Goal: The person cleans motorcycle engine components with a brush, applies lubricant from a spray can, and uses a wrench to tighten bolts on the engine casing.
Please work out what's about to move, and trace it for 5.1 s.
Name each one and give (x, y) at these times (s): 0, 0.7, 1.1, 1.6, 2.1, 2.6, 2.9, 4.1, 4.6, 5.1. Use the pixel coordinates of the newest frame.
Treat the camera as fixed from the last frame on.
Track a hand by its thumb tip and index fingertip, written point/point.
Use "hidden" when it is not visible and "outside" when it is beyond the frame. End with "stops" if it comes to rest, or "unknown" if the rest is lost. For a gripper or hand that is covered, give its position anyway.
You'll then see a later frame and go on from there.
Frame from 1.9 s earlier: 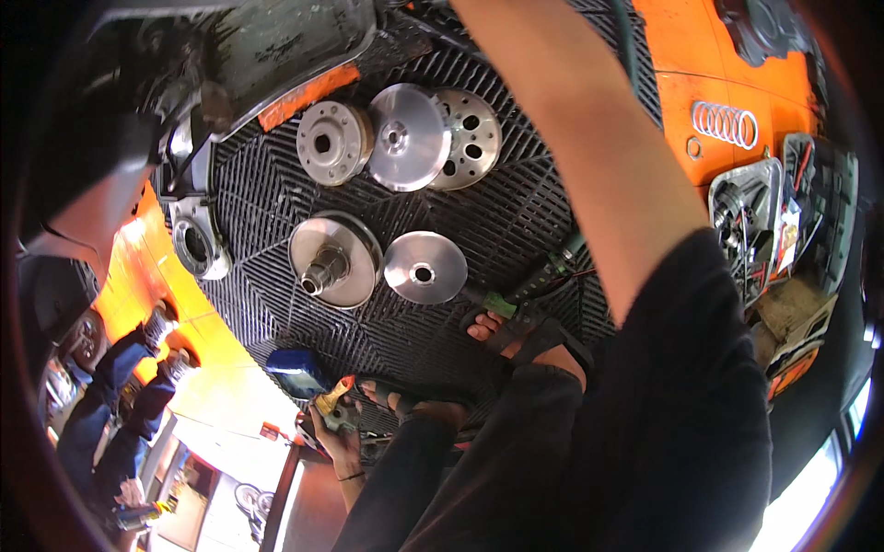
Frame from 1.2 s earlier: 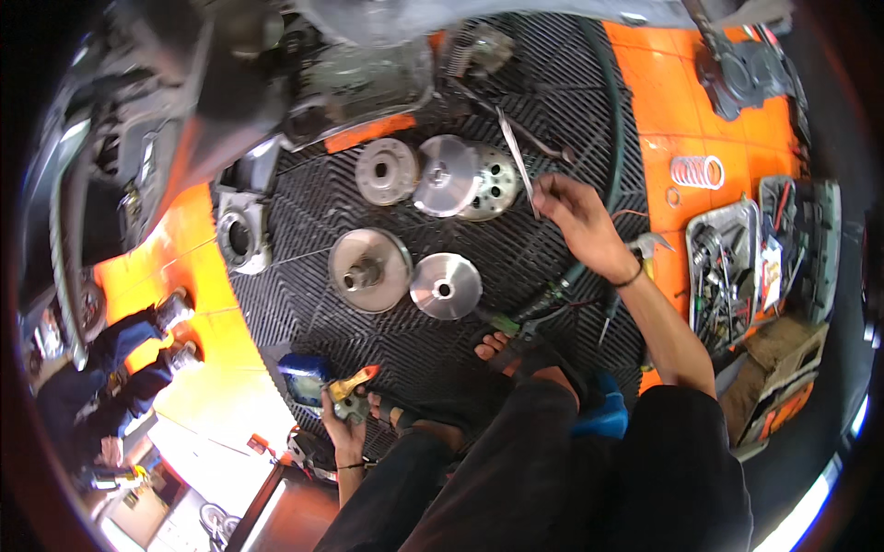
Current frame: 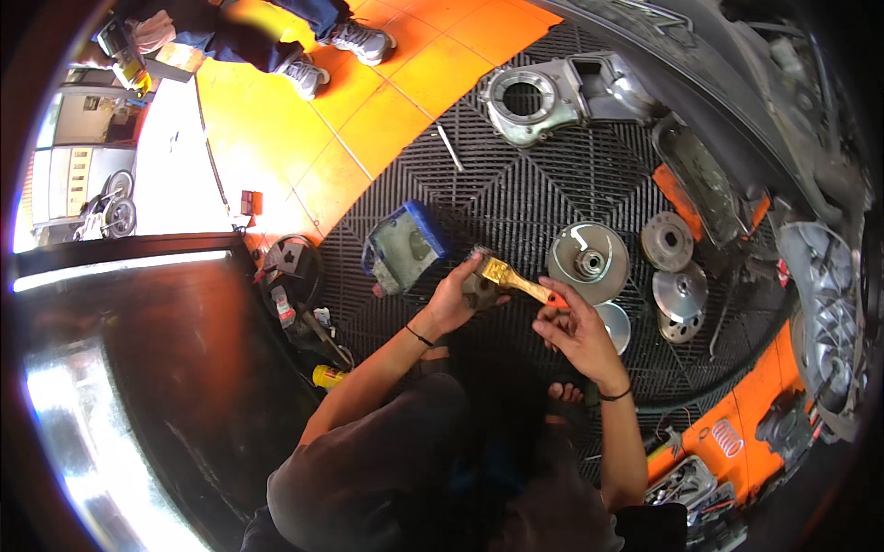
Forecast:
yellow paintbrush with red tip: (518, 282) (498, 332) (507, 330) (514, 327) (519, 317) (516, 315) (507, 316) (513, 316) (524, 301) (540, 292)
metal variator ramp plate: (479, 287) (485, 268) (494, 270) (502, 278) (506, 280) (493, 285) (487, 289) (499, 266) (512, 265) (510, 280)
left hand: (476, 254)/(501, 261) (463, 235)/(496, 241) (482, 238)/(508, 248) (502, 249)/(523, 257) (501, 252)/(527, 269) (487, 251)/(514, 256) (483, 259)/(511, 271) (494, 232)/(520, 247) (510, 240)/(532, 250) (516, 254)/(537, 274)
right hand: (535, 325)/(541, 284) (491, 314)/(492, 292) (495, 314)/(500, 297) (500, 312)/(499, 299) (502, 300)/(503, 287) (499, 294)/(499, 284) (491, 296)/(492, 286) (497, 298)/(499, 280) (512, 288)/(513, 275) (509, 286)/(512, 284)

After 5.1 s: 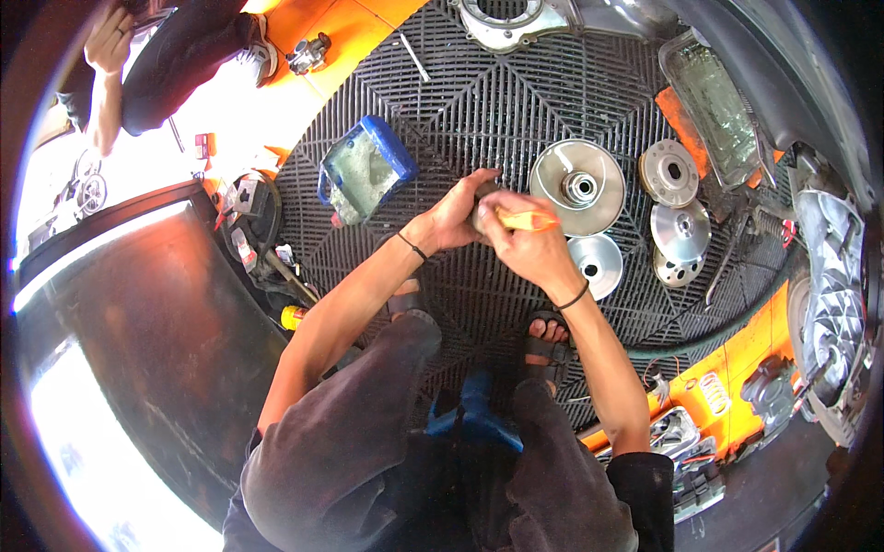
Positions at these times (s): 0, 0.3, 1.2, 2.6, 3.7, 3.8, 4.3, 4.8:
yellow paintbrush with red tip: (519, 219) (530, 206) (519, 220) (526, 254) (501, 249) (508, 240) (519, 245) (527, 274)
metal variator ramp plate: (485, 203) (490, 194) (479, 211) (495, 198) (468, 192) (474, 186) (479, 190) (493, 230)
left hand: (493, 173)/(517, 197) (494, 160)/(519, 181) (492, 167)/(513, 194) (475, 151)/(527, 176) (454, 154)/(488, 164) (457, 154)/(488, 162) (466, 156)/(496, 169) (490, 193)/(515, 213)
right hand: (482, 211)/(486, 208) (499, 190)/(502, 191) (489, 200)/(492, 192) (500, 218)/(509, 203) (473, 225)/(480, 208) (486, 212)/(496, 199) (493, 223)/(495, 213) (504, 257)/(510, 245)

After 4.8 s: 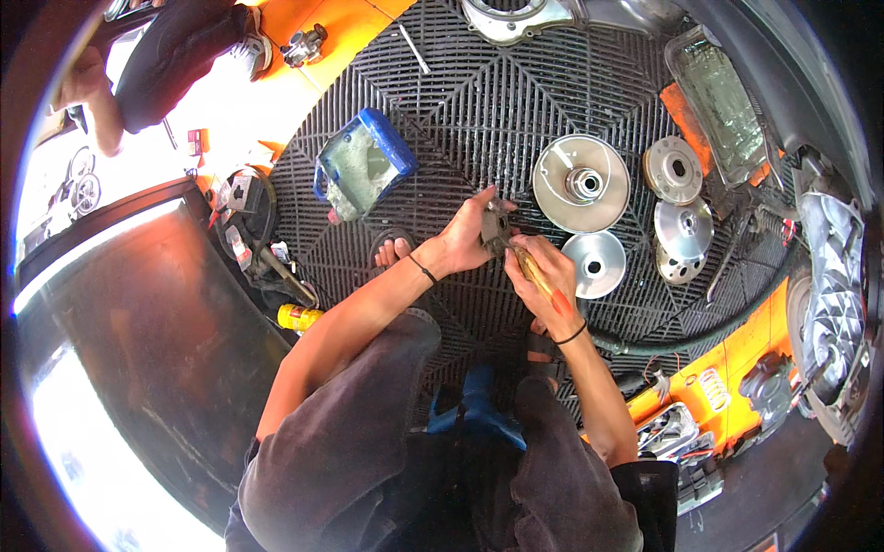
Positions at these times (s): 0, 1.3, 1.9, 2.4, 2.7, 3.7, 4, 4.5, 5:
yellow paintbrush with red tip: (535, 273) (531, 255) (591, 251) (553, 250) (529, 241) (572, 243) stops
metal variator ramp plate: (495, 226) (497, 184) (493, 194) (427, 164) (434, 164) (670, 228) (656, 238) (651, 247) (655, 246)
green hose with spray nozzle: (579, 323) (579, 323) (579, 323) (579, 323) (579, 323) (604, 340) (627, 310) (625, 311) (624, 326)
left hand: (492, 188)/(517, 209) (475, 149)/(524, 166) (474, 166)/(514, 176) (411, 148)/(438, 144) (420, 155)/(420, 139) (641, 221)/(650, 200) (631, 200)/(651, 216) (631, 215)/(651, 236) (639, 208)/(638, 237)
right hand: (507, 254)/(513, 242) (494, 216)/(507, 207) (501, 201)/(511, 198) (464, 229)/(486, 205) (478, 280)/(489, 251) (592, 361)/(620, 322) (613, 345)/(646, 291) (608, 353)/(644, 292) (606, 365)/(644, 305)

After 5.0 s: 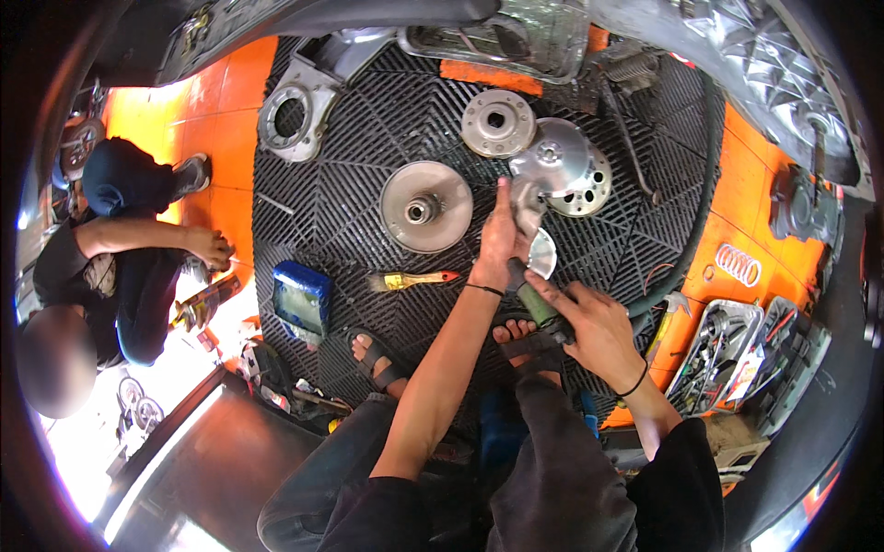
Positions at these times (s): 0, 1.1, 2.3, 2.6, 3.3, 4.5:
metal variator ramp plate: (526, 206) (507, 213) (516, 207) stops
green hose with spray nozzle: (537, 301) (518, 298) (473, 296) (467, 304) (515, 267) (506, 278)
large pulley disc with shaft: (425, 207) (425, 207) (425, 201) (430, 190) (452, 200) (450, 203)
left hand: (504, 179)/(528, 202) (476, 196)/(519, 183) (406, 231)/(407, 225) (407, 228)/(388, 211) (426, 241)/(439, 204) (461, 244)/(428, 203)
right hand: (562, 339)/(532, 273) (548, 336)/(517, 270) (510, 333)/(469, 272) (505, 340)/(463, 278) (534, 303)/(514, 237) (522, 313)/(504, 252)

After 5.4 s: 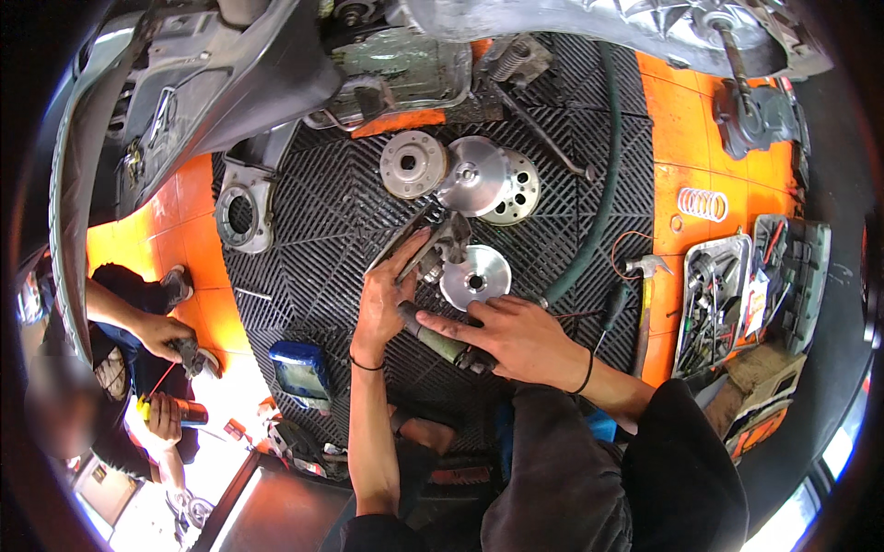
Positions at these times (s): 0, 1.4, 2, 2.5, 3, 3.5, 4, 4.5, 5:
green hose with spray nozzle: (439, 339) (455, 323) (479, 296) (468, 268) (480, 268) (491, 271) (512, 269) (524, 222) (562, 167)
large pulley disc with shaft: (407, 246) (394, 258) (388, 254) (389, 245) stops
left hand: (413, 275)/(425, 235) (398, 277)/(400, 251) (386, 291)/(369, 270) (546, 301)/(541, 291) (551, 301)/(547, 291) (550, 295)/(550, 285) (558, 255)/(553, 251) (535, 345)/(526, 324) (373, 344)/(367, 327)
right hand: (490, 358)/(423, 316) (495, 352)/(443, 301) (514, 319)/(503, 289) (484, 301)/(482, 252) (410, 250)/(429, 253) (428, 216)/(441, 213) (602, 242)/(641, 227) (590, 184)/(619, 169) (613, 120)/(628, 105)

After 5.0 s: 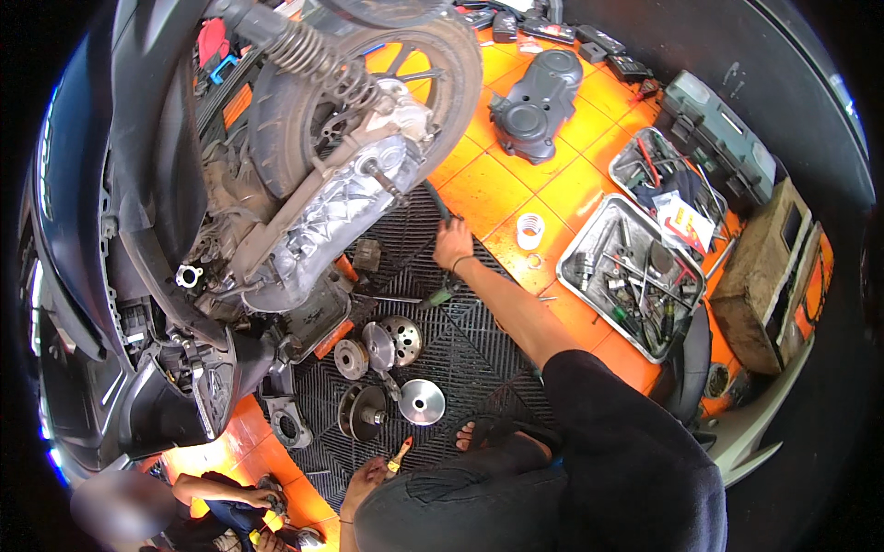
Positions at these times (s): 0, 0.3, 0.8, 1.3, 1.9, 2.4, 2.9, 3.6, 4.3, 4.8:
dark navy cloth: (684, 190) (684, 190) (684, 190) (684, 190) (684, 190) (678, 185) (712, 193) (701, 170) (672, 182) (672, 182)
left hand: (382, 467)/(382, 461) (345, 491)/(334, 476) (292, 469)/(284, 446) (289, 454)/(284, 434) (265, 473)/(262, 460) (285, 491)/(282, 482) (296, 473)/(293, 459) (303, 476)/(296, 467) (333, 475)/(327, 460) (337, 467)/(329, 454)
right hand: (441, 242)/(445, 220) (451, 315)/(443, 288) (546, 381)/(542, 366) (544, 383)/(538, 376) (615, 273)/(619, 261) (636, 200)/(635, 183) (728, 164)/(732, 157) (717, 136)/(717, 129) (685, 221)/(703, 204) (692, 229)/(695, 225)

